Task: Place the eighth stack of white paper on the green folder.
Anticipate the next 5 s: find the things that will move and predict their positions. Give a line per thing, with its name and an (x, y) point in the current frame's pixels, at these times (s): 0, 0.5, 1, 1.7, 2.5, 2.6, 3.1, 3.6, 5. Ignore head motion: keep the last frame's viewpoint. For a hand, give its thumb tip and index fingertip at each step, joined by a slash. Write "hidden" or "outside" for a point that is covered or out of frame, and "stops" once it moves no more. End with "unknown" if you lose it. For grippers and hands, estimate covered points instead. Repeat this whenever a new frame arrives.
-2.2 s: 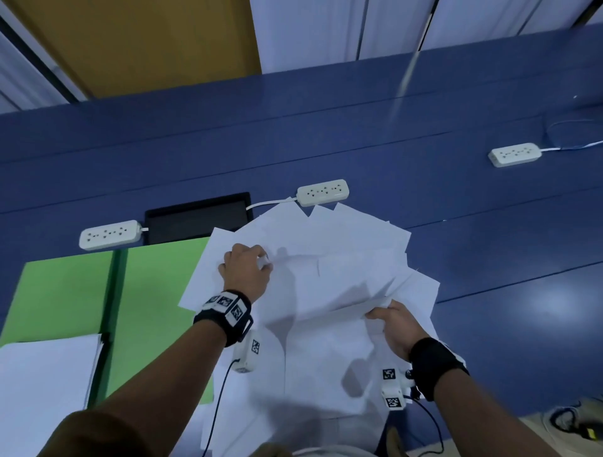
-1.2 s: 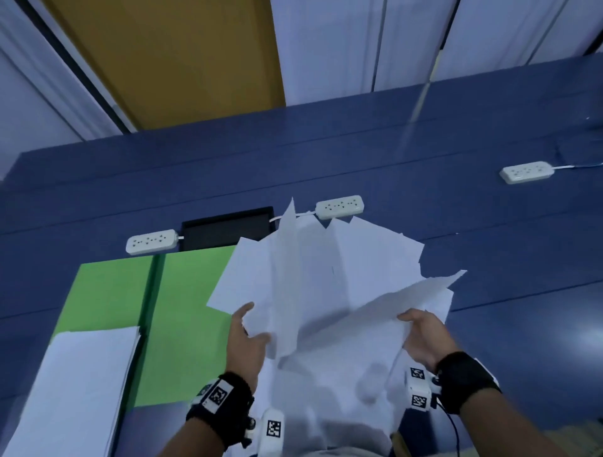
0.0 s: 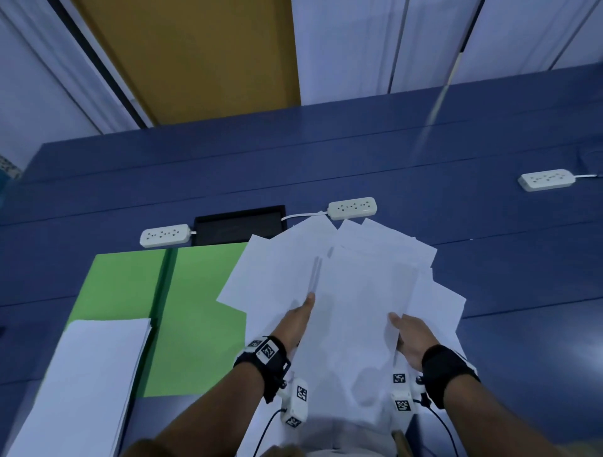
stack of white paper: (353, 339) (359, 337) (356, 339) (361, 339) (351, 329) (345, 325) (355, 280) (354, 277) (139, 344)
left hand: (314, 289)/(318, 313) (317, 305)/(316, 307) (315, 305)/(311, 309) (319, 309)/(308, 327) (330, 316)/(322, 300) (324, 301)/(321, 291) (329, 264)/(326, 255) (332, 278)/(327, 261) (72, 374)/(74, 366)
right hand: (389, 315)/(386, 320) (399, 312)/(399, 326) (401, 319)/(398, 323) (397, 319)/(404, 326) (382, 311)/(383, 302) (379, 305)/(372, 291) (384, 261)/(383, 253) (374, 282)/(374, 271) (164, 349)/(143, 336)

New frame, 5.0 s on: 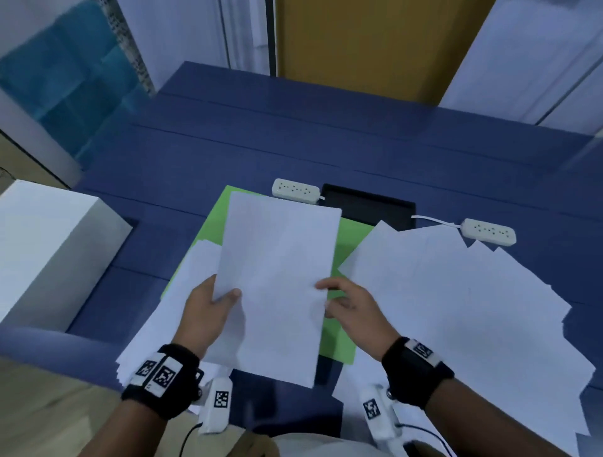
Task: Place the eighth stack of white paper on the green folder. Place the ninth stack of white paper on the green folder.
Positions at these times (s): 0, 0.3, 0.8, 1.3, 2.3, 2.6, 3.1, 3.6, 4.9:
stack of white paper: (275, 285) (215, 308) (201, 321) (206, 306) stops
stack of white paper: hidden hidden hidden hidden hidden hidden hidden (484, 393) (401, 365)
left hand: (235, 292)/(237, 285) (181, 307)/(187, 299) (161, 318)/(151, 300) (280, 291)/(274, 272) (436, 342)/(413, 295) (453, 369)/(445, 309) (454, 379)/(440, 309) (455, 377)/(447, 300) (371, 327)/(369, 337)
right hand: (330, 304)/(318, 285) (253, 324)/(247, 308) (258, 320)/(268, 315) (321, 302)/(319, 291) (502, 350)/(496, 339) (503, 351)/(506, 337) (503, 349)/(514, 340) (515, 354)/(546, 369) (440, 333)/(452, 301)

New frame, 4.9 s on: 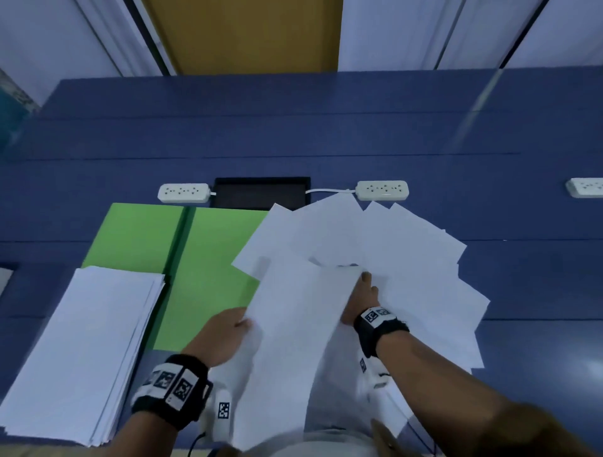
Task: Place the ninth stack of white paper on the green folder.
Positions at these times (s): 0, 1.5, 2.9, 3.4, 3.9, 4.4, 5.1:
stack of white paper: (287, 347) (331, 326) (341, 337) (356, 328) (319, 321) (357, 320) (354, 283)
left hand: (248, 317)/(246, 328) (289, 308)/(309, 295) (303, 328)/(304, 319) (316, 302)/(313, 322) (320, 289)/(328, 312) (325, 299)/(326, 298) (326, 269)/(327, 263)
right hand: (331, 304)/(344, 269) outside (449, 298)/(454, 297) (381, 290)/(402, 298) (312, 321)/(307, 313) (398, 293)/(416, 276) (390, 279)/(383, 263)

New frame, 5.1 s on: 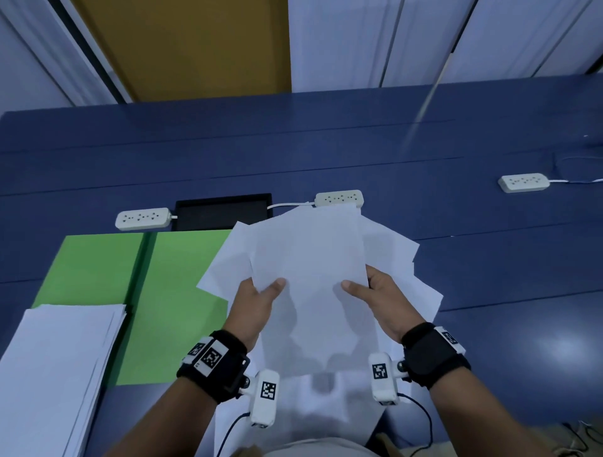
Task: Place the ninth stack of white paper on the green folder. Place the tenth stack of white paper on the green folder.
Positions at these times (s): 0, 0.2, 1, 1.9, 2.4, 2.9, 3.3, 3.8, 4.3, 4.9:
stack of white paper: (313, 290) (318, 269) (325, 263) (265, 284) (160, 324) (65, 384) (56, 390) (57, 368) stops
left hand: (284, 280)/(286, 274) (293, 264)/(290, 257) (302, 260)/(300, 249) (231, 304)/(233, 291) (107, 348)/(110, 333) outside/(3, 387) outside (61, 372)/(46, 344) (209, 350)/(209, 322) (292, 346)/(251, 311)
right hand: (344, 282)/(338, 269) (343, 261)/(339, 253) (354, 262)/(351, 253) (288, 295)/(285, 281) (189, 316)/(183, 298) (75, 395)/(94, 333) (57, 410)/(91, 354) (97, 373)/(126, 331) (236, 333)/(255, 311) (336, 329)/(348, 318)

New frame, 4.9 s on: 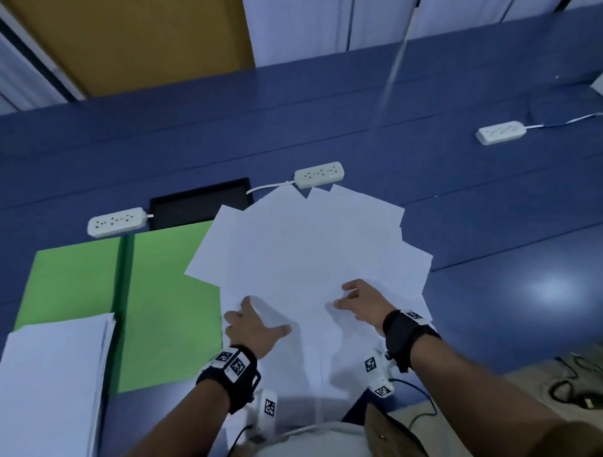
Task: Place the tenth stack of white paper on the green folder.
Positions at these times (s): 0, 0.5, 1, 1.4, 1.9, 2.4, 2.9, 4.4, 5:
stack of white paper: hidden hidden hidden hidden (292, 323) (294, 316) (306, 319) (317, 317) (317, 306)
left hand: (290, 327)/(244, 299) (311, 326)/(280, 293) (306, 327)/(278, 294) (312, 328)/(282, 294) (277, 307)/(244, 277) (266, 324)/(267, 320) (269, 320)/(272, 315) (280, 288)/(264, 267) (227, 265)/(191, 254)
right hand: (332, 304)/(342, 292) (333, 295)/(346, 286) (330, 287)/(344, 277) (322, 286)/(331, 286) (324, 291)/(316, 287) (343, 256)/(346, 261) (329, 261)/(333, 264) (348, 278)/(361, 251) (341, 285)/(334, 274)

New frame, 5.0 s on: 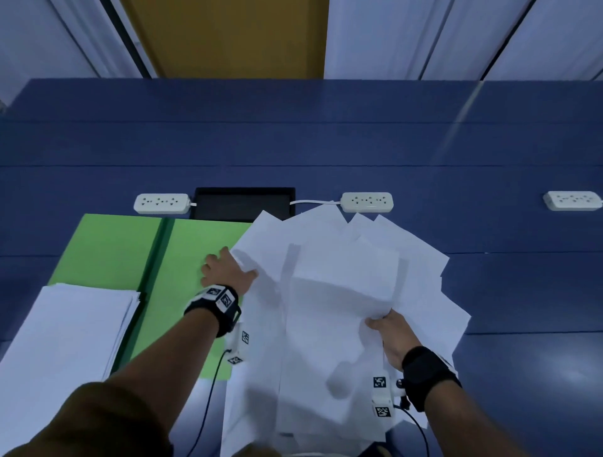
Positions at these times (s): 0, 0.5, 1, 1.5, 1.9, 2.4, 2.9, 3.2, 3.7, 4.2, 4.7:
stack of white paper: (337, 339) (341, 347) (337, 345) (342, 325) (351, 349) (367, 320) (353, 299) (365, 311) (371, 293) (360, 295) (367, 296)
left hand: (257, 273)/(224, 253) (255, 279)/(220, 255) (266, 270)/(271, 270) (302, 272)/(316, 257) (328, 356)/(320, 347) (326, 333)/(332, 311) (313, 307)/(314, 300) (346, 291)/(338, 292) (339, 277)/(343, 260) (323, 293)/(322, 287) (321, 313)/(321, 314)
right hand: (367, 324)/(362, 309) (367, 323)/(362, 314) (369, 325)/(363, 314) (387, 314)/(373, 304) (394, 328)/(386, 320) (399, 322)/(396, 303) (383, 309)/(377, 298) (398, 288)/(394, 274) (401, 288)/(404, 277) (389, 303)/(392, 292) (388, 319)/(387, 310)

